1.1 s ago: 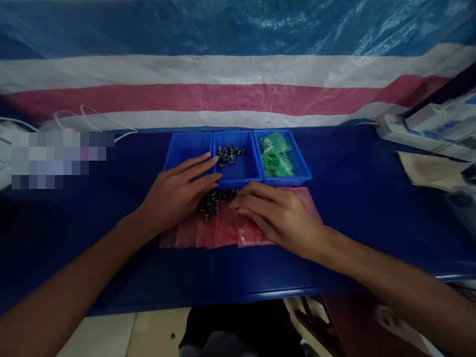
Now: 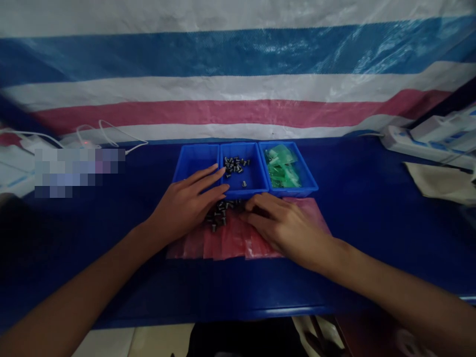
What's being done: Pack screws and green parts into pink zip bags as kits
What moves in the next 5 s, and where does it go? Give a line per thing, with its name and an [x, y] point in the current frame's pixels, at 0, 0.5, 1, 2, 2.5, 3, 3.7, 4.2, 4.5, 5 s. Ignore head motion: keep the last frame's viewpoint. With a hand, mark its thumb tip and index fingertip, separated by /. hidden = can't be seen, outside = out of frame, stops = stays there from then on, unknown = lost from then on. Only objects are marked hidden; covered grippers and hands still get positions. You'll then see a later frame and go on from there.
right hand: [250, 219]/[246, 225] [250, 218]/[247, 224] [250, 225]/[239, 215] [246, 221]/[238, 230] [253, 210]/[245, 197] [261, 199]/[246, 198] [245, 226]/[232, 228] [253, 208]/[244, 202] [251, 228]/[263, 236] [255, 218]/[236, 215]

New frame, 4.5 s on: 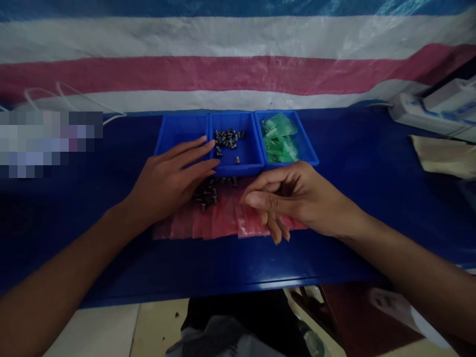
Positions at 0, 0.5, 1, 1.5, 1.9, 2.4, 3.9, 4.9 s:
right hand: [238, 205]/[253, 214] [246, 195]/[224, 192] [237, 203]/[234, 207] [232, 221]/[239, 218] [252, 169]/[240, 134] [242, 192]/[235, 192] [241, 201]/[226, 193] [233, 196]/[231, 201]

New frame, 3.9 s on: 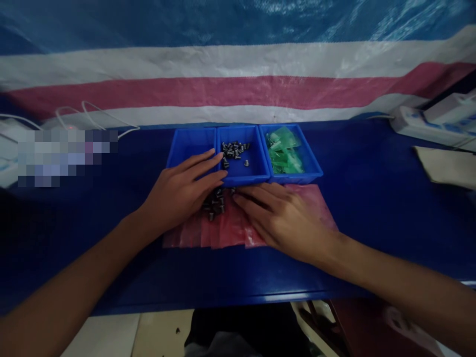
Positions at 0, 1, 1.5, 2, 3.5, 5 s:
left hand: [215, 180]/[226, 174] [214, 180]/[227, 175] [214, 180]/[226, 173] [213, 179]/[223, 172] [214, 180]/[227, 173] [206, 158]/[220, 157]
right hand: [248, 210]/[233, 201] [242, 205]/[240, 210] [250, 199]/[249, 187] [264, 172]/[249, 167] [246, 201]/[245, 190] [240, 202]/[235, 209]

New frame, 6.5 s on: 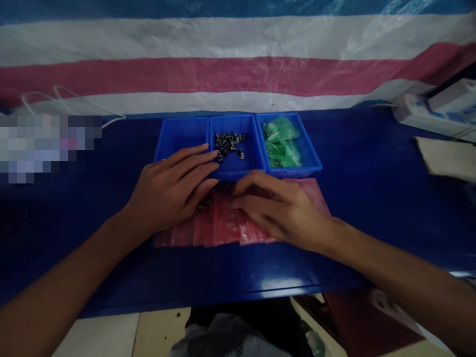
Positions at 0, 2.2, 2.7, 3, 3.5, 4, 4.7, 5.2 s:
left hand: [211, 182]/[224, 168] [190, 153]/[217, 154] [208, 175]/[224, 168] [209, 176]/[222, 167] [207, 179]/[216, 168] [207, 177]/[219, 168] [209, 179]/[221, 172] [212, 178]/[222, 174]
right hand: [242, 203]/[232, 211] [207, 201]/[222, 219] [238, 213]/[261, 226] [241, 200]/[251, 193] [255, 146]/[236, 121] [231, 202]/[230, 206] [239, 199]/[234, 199] [236, 203]/[243, 211]

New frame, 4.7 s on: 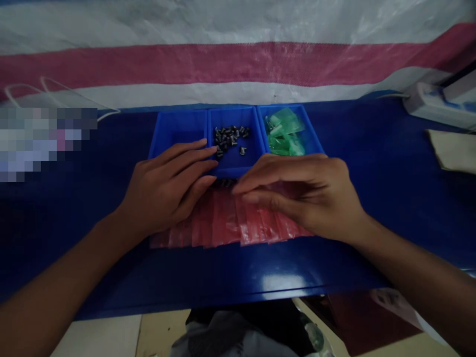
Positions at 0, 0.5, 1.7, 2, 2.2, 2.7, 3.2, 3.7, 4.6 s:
right hand: [239, 199]/[233, 199] [235, 204]/[243, 213] [237, 206]/[231, 216] [238, 201]/[229, 193] [233, 209]/[227, 196] [250, 188]/[226, 185] [231, 207]/[219, 204] [230, 205]/[221, 209] [236, 208]/[214, 202]

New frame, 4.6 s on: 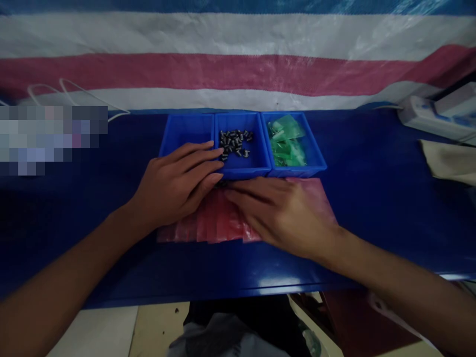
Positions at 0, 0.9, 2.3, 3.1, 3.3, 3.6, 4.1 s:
empty blue plastic bin: [188, 138] [188, 138] [188, 138] [182, 139] [182, 139] [180, 136] [177, 136]
left hand: [217, 175]/[227, 170] [209, 164]/[220, 153] [198, 161]/[216, 147] [182, 142]/[195, 141] [180, 141]/[192, 140] [176, 137]/[189, 136] [178, 138]/[190, 137]
right hand: [240, 204]/[219, 198] [227, 209]/[217, 204] [219, 190]/[224, 198] [205, 190]/[210, 197] [200, 187]/[202, 188] [200, 192]/[209, 198] [198, 186]/[206, 195]

